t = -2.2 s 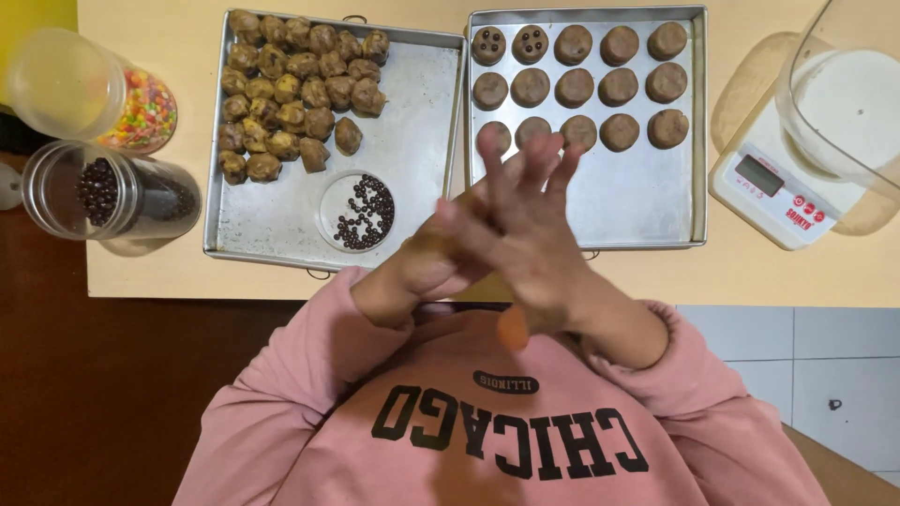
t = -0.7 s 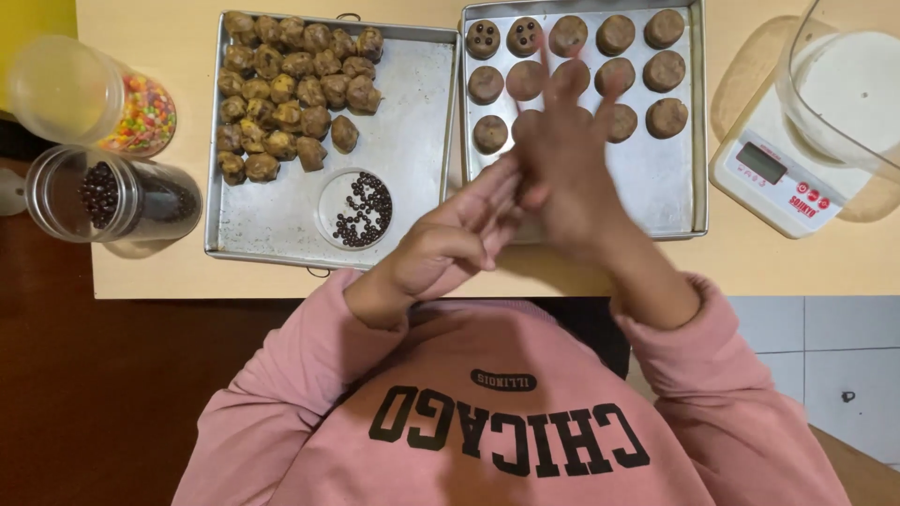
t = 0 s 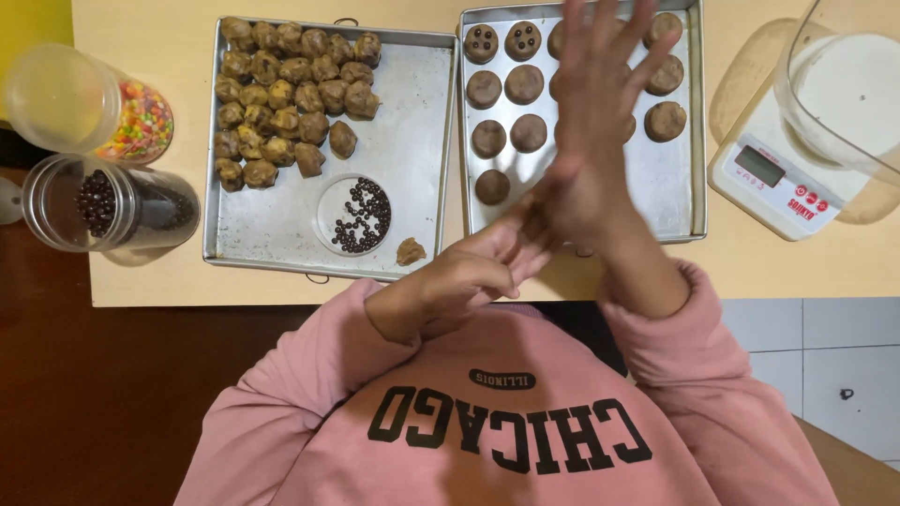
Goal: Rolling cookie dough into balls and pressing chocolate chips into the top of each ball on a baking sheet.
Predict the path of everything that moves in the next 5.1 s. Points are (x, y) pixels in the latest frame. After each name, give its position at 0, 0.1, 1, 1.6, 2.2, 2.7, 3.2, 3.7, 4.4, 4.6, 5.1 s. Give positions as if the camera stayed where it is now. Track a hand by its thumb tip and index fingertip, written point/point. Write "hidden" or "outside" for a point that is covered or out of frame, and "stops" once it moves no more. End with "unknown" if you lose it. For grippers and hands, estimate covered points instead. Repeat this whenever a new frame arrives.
left hand: (504, 284)/(526, 217) (497, 268)/(502, 238) (492, 253)/(506, 168) (459, 309)/(445, 171) (477, 283)/(509, 180) (486, 330)/(506, 208) (476, 290)/(513, 200) (477, 288)/(510, 184) (476, 280)/(514, 196) (484, 267)/(505, 227) (477, 273)/(522, 178)
right hand: (555, 189)/(559, 33) (482, 266)/(474, 115) (433, 221)/(433, 134) (507, 193)/(504, 98) (531, 225)/(492, 85) (561, 224)/(539, 37) (519, 239)/(483, 90) (520, 249)/(477, 96) (505, 255)/(464, 114) (460, 281)/(421, 163) (515, 226)/(502, 172)

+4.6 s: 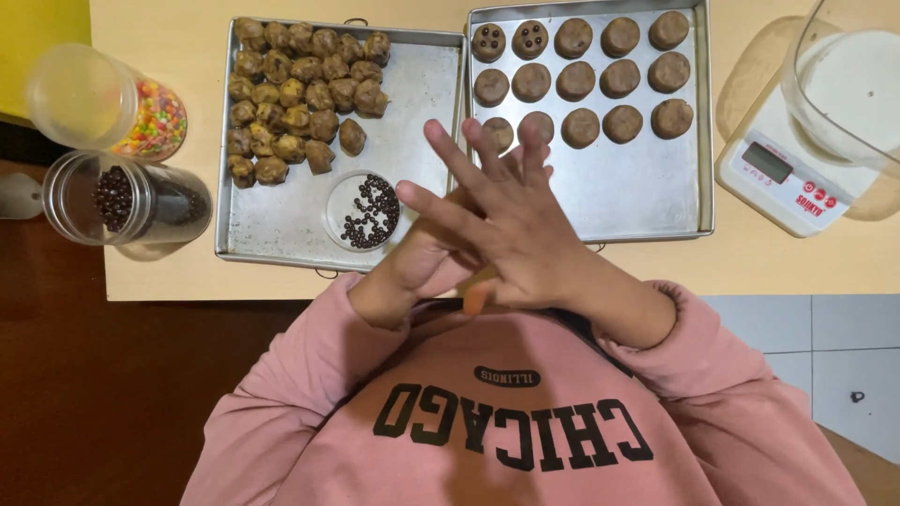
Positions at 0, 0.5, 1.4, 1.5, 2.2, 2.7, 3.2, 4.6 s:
smooth round cookie dough ball: hidden (518, 195) (538, 185) (538, 186) (537, 181) stops
left hand: (492, 261)/(513, 221) (485, 267)/(529, 173) (350, 157)/(371, 119) (348, 157)/(369, 119) (348, 172)/(369, 130) (326, 170)/(362, 122) (324, 170)/(364, 124) (338, 138)/(341, 120)
right hand: (468, 273)/(431, 157) (523, 219)/(510, 165) (525, 219)/(533, 173) (527, 221)/(534, 176) (524, 211)/(534, 167) (527, 231)/(533, 165) (541, 216)/(543, 155) (531, 204)/(534, 155)

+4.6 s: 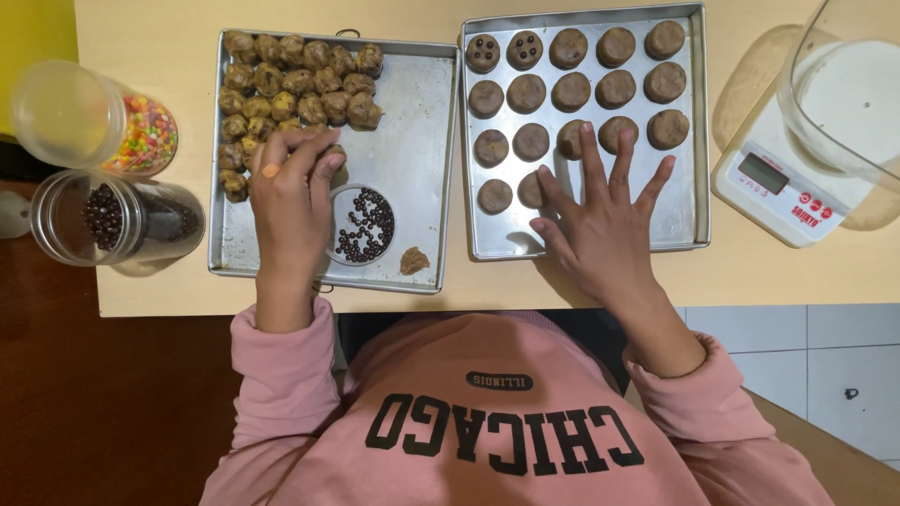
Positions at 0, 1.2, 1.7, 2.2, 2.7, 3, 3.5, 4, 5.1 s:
rough lump of cookie dough: (333, 159) (357, 152) stops
left hand: (333, 151)/(336, 133) (378, 231)/(372, 207) (387, 229)/(381, 221) (387, 220)/(384, 220) (369, 207)/(368, 207) stops
right hand: (529, 216)/(532, 166) (413, 200)/(407, 198) (592, 32)/(574, 31) (598, 51)/(577, 42) (593, 58)/(580, 49) (602, 29)/(581, 16) (591, 36)/(577, 23) (594, 27)/(578, 6) (589, 52)/(558, 20)

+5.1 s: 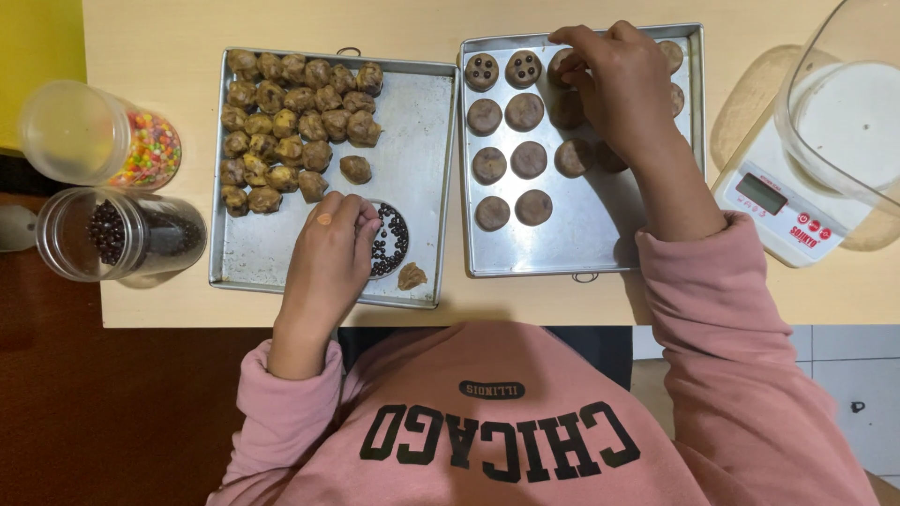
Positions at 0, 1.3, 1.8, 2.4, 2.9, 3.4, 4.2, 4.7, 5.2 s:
small dark chocolate chip: hidden hidden hidden hidden (477, 143) hidden hidden (573, 74) (571, 73)
left hand: (368, 222)/(371, 222) (370, 222)/(372, 223) (372, 223)/(374, 223) (409, 189)/(413, 190) (472, 145)/(475, 141) (425, 190)/(426, 160) (384, 252)/(384, 242) (376, 248)/(378, 246) (385, 233)/(386, 227)
right hand: (586, 71)/(554, 40) (587, 58)/(559, 34) (588, 53)/(560, 31) (532, 81)/(519, 59) (481, 150)/(480, 137) (556, 79)/(553, 79) (596, 55)/(597, 73) (595, 74)/(579, 71) (499, 144)/(493, 138)

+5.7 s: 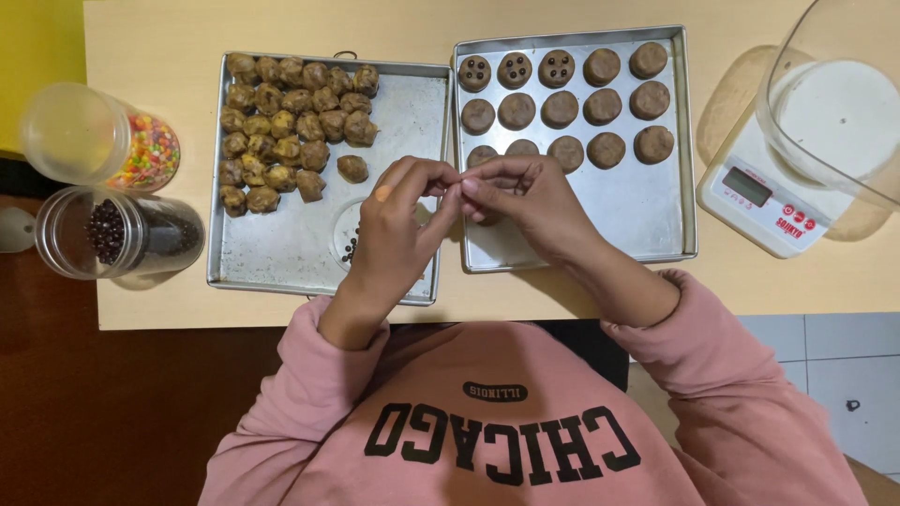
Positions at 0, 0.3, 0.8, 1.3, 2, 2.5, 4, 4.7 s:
left hand: (455, 186)/(455, 181) (456, 157)/(456, 153) (431, 149)/(433, 148) (430, 148)/(432, 149) (440, 133)/(434, 130) (442, 136)/(439, 125) (364, 222)/(373, 222) (417, 167)/(409, 157)
right hand: (466, 188)/(460, 179) (462, 150)/(462, 147) (500, 97)/(499, 111) (490, 101)/(483, 107) (455, 137)/(446, 122) (472, 109)/(472, 105) (456, 128)/(439, 127) (427, 160)/(423, 155)

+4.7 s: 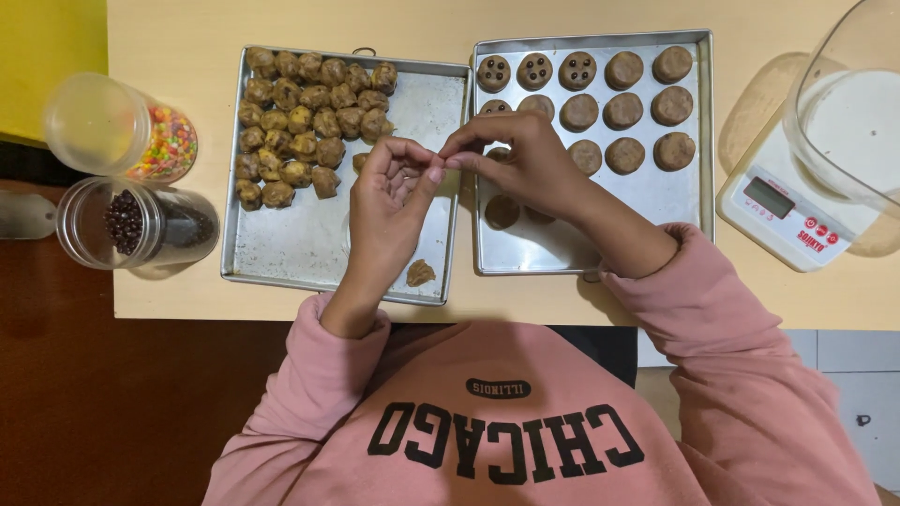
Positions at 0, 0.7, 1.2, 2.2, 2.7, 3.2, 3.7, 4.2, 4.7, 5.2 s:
small dark chocolate chip: hidden hidden hidden hidden hidden hidden hidden hidden (459, 151) (477, 107)
left hand: (435, 167)/(427, 157) (389, 250)/(390, 247) (385, 238)/(388, 238) (457, 155)/(460, 155) (451, 150)/(457, 135) (441, 154)/(445, 136) (437, 154)/(438, 136) (434, 156)/(435, 139) (455, 150)/(454, 134) (476, 118)/(470, 100)
right hand: (446, 160)/(441, 155) (487, 118)/(496, 114) (507, 119)/(493, 122) (461, 155)/(457, 142) (496, 111)/(498, 107) (506, 99)/(505, 111) (516, 114)/(508, 120) (512, 102)/(495, 115) (466, 163)/(455, 141) (490, 102)/(495, 107)

